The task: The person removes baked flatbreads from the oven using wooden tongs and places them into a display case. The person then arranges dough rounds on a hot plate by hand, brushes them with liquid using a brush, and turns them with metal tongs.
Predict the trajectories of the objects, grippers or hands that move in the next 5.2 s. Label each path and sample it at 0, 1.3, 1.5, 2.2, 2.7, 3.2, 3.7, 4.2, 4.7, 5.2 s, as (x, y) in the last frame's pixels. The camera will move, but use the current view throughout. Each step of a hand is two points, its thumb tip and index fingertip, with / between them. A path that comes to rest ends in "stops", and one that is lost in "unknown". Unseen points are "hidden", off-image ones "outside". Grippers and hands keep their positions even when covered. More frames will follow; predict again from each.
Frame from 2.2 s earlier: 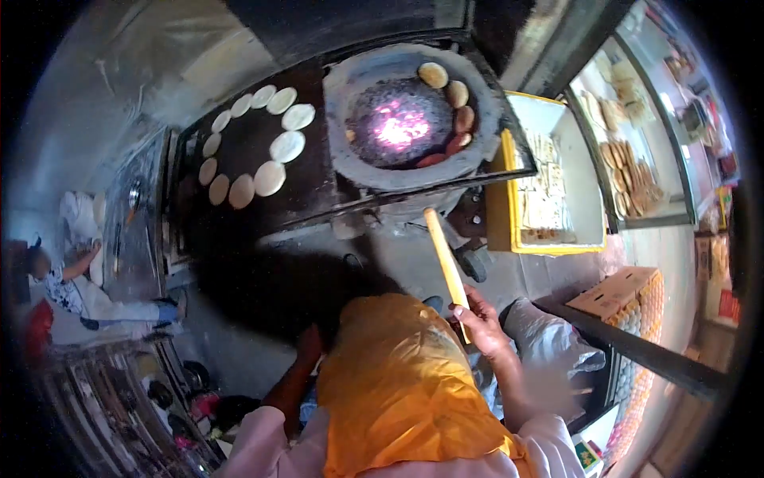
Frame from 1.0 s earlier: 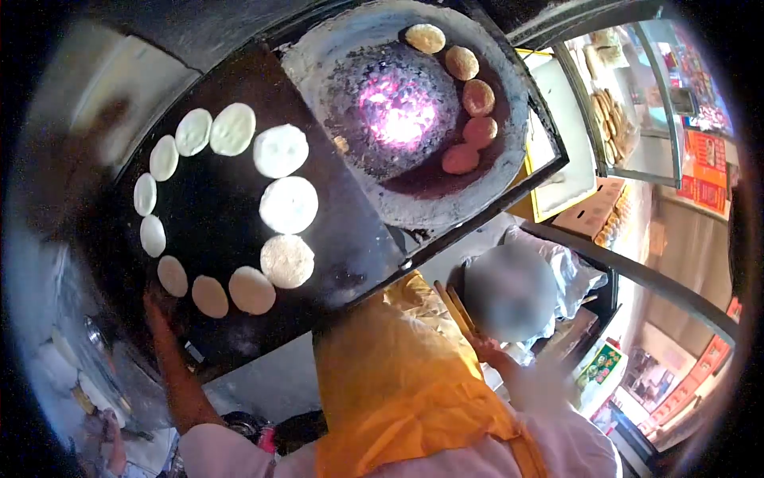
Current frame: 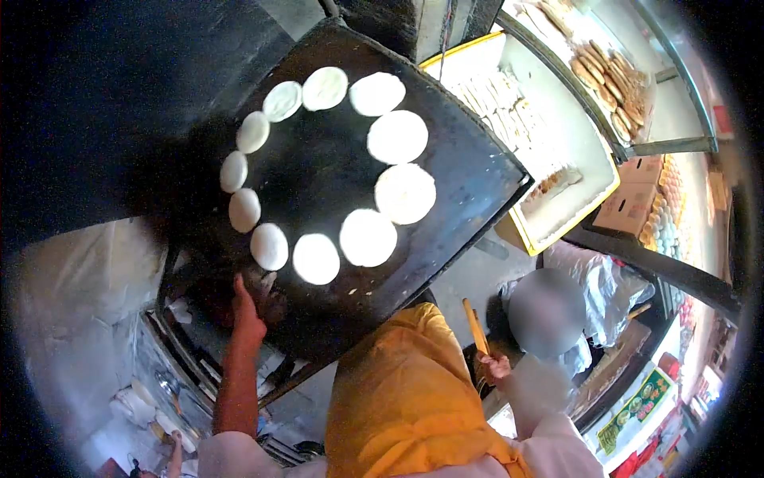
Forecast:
black square hot plate: (346, 191) (323, 195) stops
wooden tongs: (477, 335) (360, 430) (344, 424) (214, 417) (197, 409) stops
long metal tongs: hidden hidden hidden (215, 419) (213, 409) (269, 460) (396, 471) (416, 413) (415, 317) (319, 246)
white dough round: (245, 209) (246, 229) (246, 229) (246, 229) (246, 229) (246, 229) (246, 229) (246, 229) (246, 229) (244, 216)
white dough round: (316, 258) (307, 321) (307, 321) (307, 321) (307, 321) (307, 321) (307, 321) (307, 321) (307, 273) (307, 266)
left hand: (235, 277)/(253, 274) outside/(371, 465) (345, 459)/(346, 444) (221, 433)/(211, 434) (226, 415)/(225, 413) (290, 473)/(292, 474) outside/(391, 472) (322, 382)/(312, 365) (301, 293)/(296, 269) (226, 206)/(232, 199)
right hand: (481, 359)/(482, 361) outside/(374, 461) (388, 458)/(392, 445) (400, 447)/(401, 441) (367, 460)/(369, 455) outside/(314, 477) outside (422, 444)/(418, 440) (436, 377)/(437, 363) (363, 314)/(361, 309)

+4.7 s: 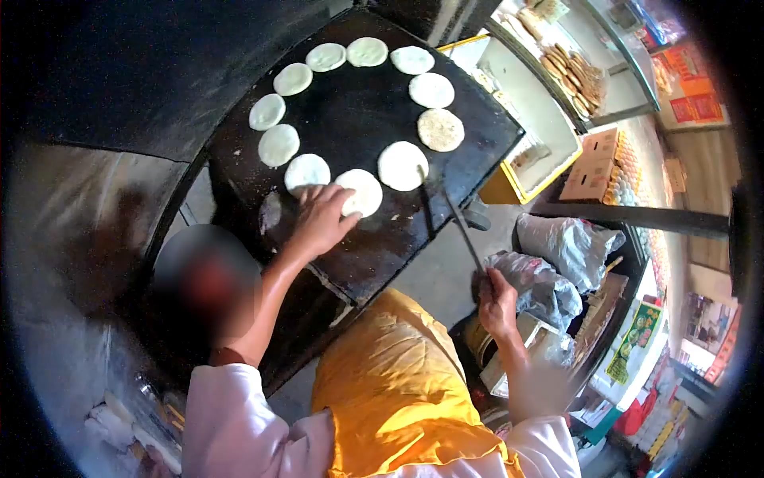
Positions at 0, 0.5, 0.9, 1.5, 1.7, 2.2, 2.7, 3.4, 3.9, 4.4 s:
long metal tongs: (460, 227) (377, 162) (318, 129) (348, 162) (355, 170) (366, 182) (436, 169) (455, 181) (429, 73) (471, 133)
white dough round: (412, 60) (412, 60) (412, 60) (412, 60) (412, 60) (412, 60) (412, 60) (412, 60) (395, 55) (325, 88)
white dough round: (366, 51) (366, 51) (366, 51) (366, 51) (366, 51) (366, 51) (366, 51) (366, 50) (292, 113) (283, 111)
white dough round: (292, 79) (292, 79) (292, 79) (292, 79) (292, 79) (292, 79) (344, 134) (361, 151) stops
white dough round: (266, 111) (266, 111) (266, 110) (250, 118) (263, 115) (392, 116) stops
left hand: (353, 211)/(347, 189) (267, 137)/(269, 135) (250, 99)/(247, 101) (237, 116)/(239, 111) (248, 113)/(250, 106) (302, 105)/(304, 91) (333, 137)/(343, 117) (365, 72)/(375, 62) (288, 126)/(296, 117) (321, 106)/(313, 81)
right hand: (487, 280)/(485, 268) (426, 214)/(420, 214) (360, 154)/(358, 160) (396, 197)/(390, 199) (406, 213)/(400, 210) (417, 232)/(412, 221) (457, 234)/(456, 222) (471, 243)/(468, 233) (462, 111)/(459, 103) (490, 182)/(491, 172)

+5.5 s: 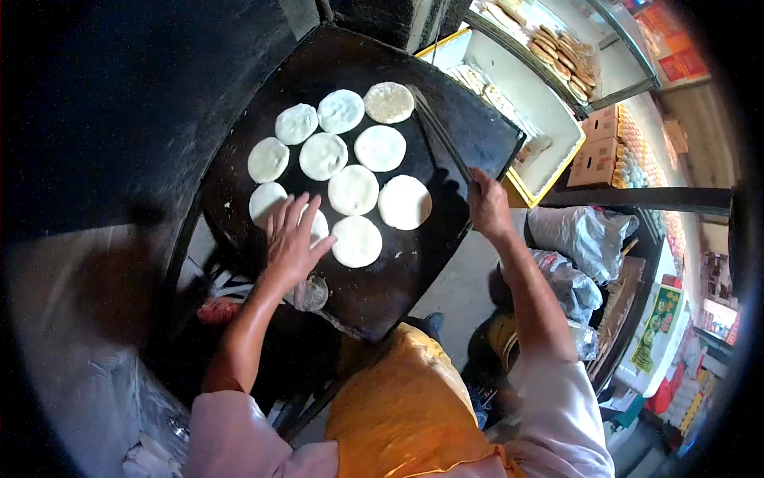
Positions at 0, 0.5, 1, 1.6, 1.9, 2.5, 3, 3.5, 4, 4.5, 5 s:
long metal tongs: (442, 135) (456, 263) (472, 264) (449, 251) (454, 255) (471, 244) (468, 360) (299, 438) (221, 453) (231, 459) (231, 459)
left hand: (331, 237)/(315, 196) (354, 266)/(315, 240) (385, 246)/(360, 209) (300, 212)/(278, 190) (358, 268)/(347, 225) (394, 271)/(380, 237) (471, 406)/(472, 390) (312, 459)/(315, 454) (246, 471)/(234, 470) (190, 440)/(190, 437) (193, 440)/(188, 435)
right hand: (477, 188)/(472, 175) (508, 319)/(504, 306) (508, 326)/(507, 313) (486, 314)/(485, 303) (491, 325)/(489, 312) (504, 315)/(505, 302) (503, 404)/(500, 396) (448, 412)/(448, 413) (397, 438)/(398, 435) (410, 447)/(410, 448) (389, 452)/(391, 449)

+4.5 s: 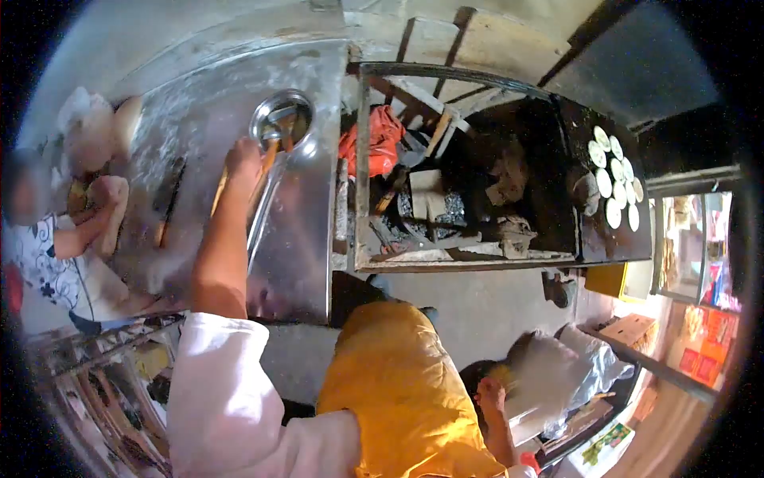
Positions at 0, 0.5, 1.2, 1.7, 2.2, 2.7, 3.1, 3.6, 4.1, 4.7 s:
steel bowl: (282, 119) (309, 117) (560, 326) (598, 344) (623, 275) (631, 249) (631, 228) (616, 214) (619, 208) (625, 209)
brush with orange wooden handle: (286, 129) (302, 139) (559, 345) (612, 367) (646, 295) (645, 262) (644, 240) (639, 205) (636, 186) (643, 224)
brush with brown wooden handle: (273, 134) (311, 126) (557, 320) (593, 343) (616, 276) (622, 251) (624, 235) (609, 227) (612, 220) (618, 217)
left hand: (257, 141)/(255, 141) (289, 140)/(278, 132) (539, 336)/(544, 332) (596, 330)/(592, 335) (620, 256)/(614, 269) (626, 252)/(619, 245) (627, 237)/(620, 229) (611, 225)/(604, 221) (616, 215)/(604, 211) (622, 214)/(612, 213)
right hand: (487, 380)/(482, 383) (470, 373)/(469, 372) (552, 367)/(561, 358) (610, 384)/(614, 376) (648, 306)/(652, 303) (652, 266)/(650, 263) (656, 245)/(651, 242) (652, 212)/(647, 209) (650, 197)/(645, 193) (656, 230)/(652, 228)

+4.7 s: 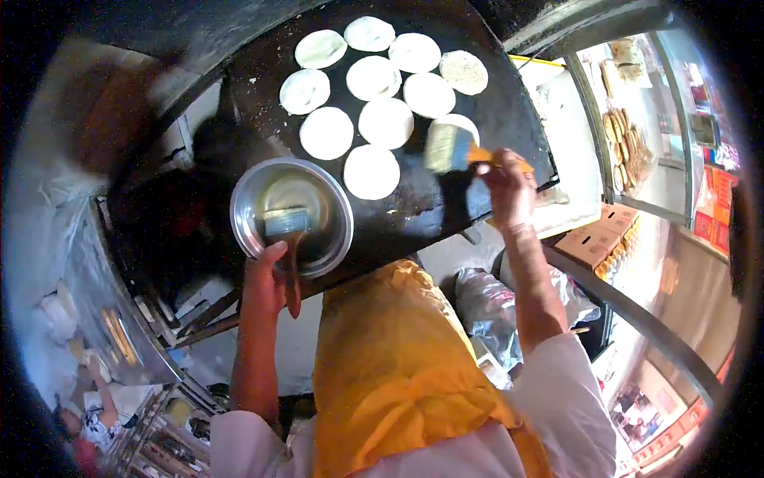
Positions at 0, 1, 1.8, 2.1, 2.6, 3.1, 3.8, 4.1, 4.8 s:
steel bowl: (292, 219) (240, 236) (284, 211) (310, 216) (304, 227) (301, 218) (258, 233) (236, 243) (221, 235)
brush with orange wooden handle: (468, 152) (348, 43) (497, 58) (488, 89) (435, 58) (476, 170) (441, 96) (394, 35) hidden
brush with brown wooden handle: (289, 239) (237, 253) (278, 228) (305, 234) (300, 244) (296, 237) (252, 251) (230, 259) (216, 254)
left hand: (279, 242)/(287, 229) (237, 263)/(238, 245) (271, 236)/(282, 232) (292, 238)/(294, 227) (288, 250)/(287, 234) (281, 240)/(282, 219) (244, 258)/(251, 236) (229, 265)/(235, 249) (211, 262)/(222, 243)
right hand: (506, 155)/(497, 152) (374, 33)/(367, 32) (514, 67)/(511, 63) (489, 123)/(491, 109) (448, 101)/(438, 74) (462, 210)/(467, 191) (430, 128)/(434, 109) (389, 68)/(388, 48) (334, 185)/(330, 163)

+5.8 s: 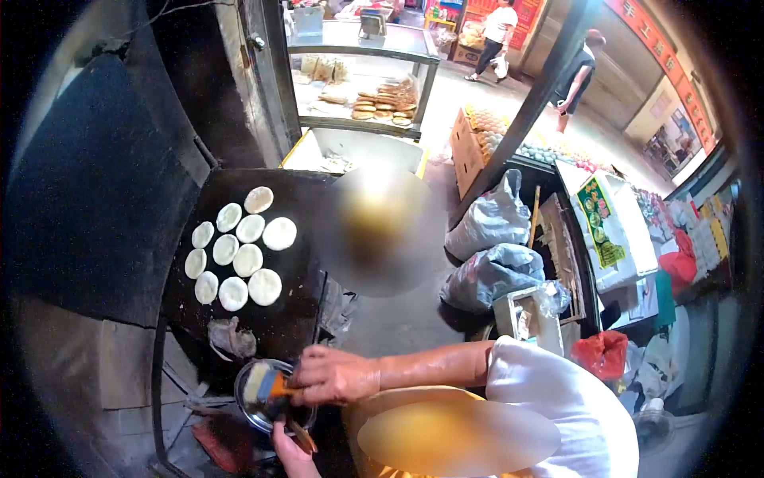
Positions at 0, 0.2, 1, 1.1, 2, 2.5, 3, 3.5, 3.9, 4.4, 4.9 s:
long metal tongs: hidden hidden hidden outside outside outside outside (347, 371) (319, 291) (288, 280) (244, 295)
steel bowl: (272, 397) (294, 430) outside outside outside outside outside outside hidden hidden hidden
brush with orange wooden handle: (273, 385) (308, 430) outside outside outside outside outside hidden hidden hidden hidden
brush with brown wooden handle: (298, 430) (327, 462) outside outside outside outside hidden hidden hidden hidden hidden
white dough round: (226, 249) (226, 249) (226, 249) (226, 249) (226, 249) (226, 249) (226, 249) (226, 249) (226, 249) (216, 242) (205, 239)
left hand: (278, 416)/(281, 409) (305, 445)/(308, 438) outside outside outside outside outside (305, 449)/(311, 442) (236, 332)/(237, 327) (227, 269)/(218, 252) (276, 327)/(286, 320)
right hand: (318, 398)/(300, 395) (355, 456)/(331, 446) outside outside outside outside outside (388, 388)/(384, 390) (366, 322)/(361, 318) (324, 309)/(324, 310) (299, 328)/(295, 328)

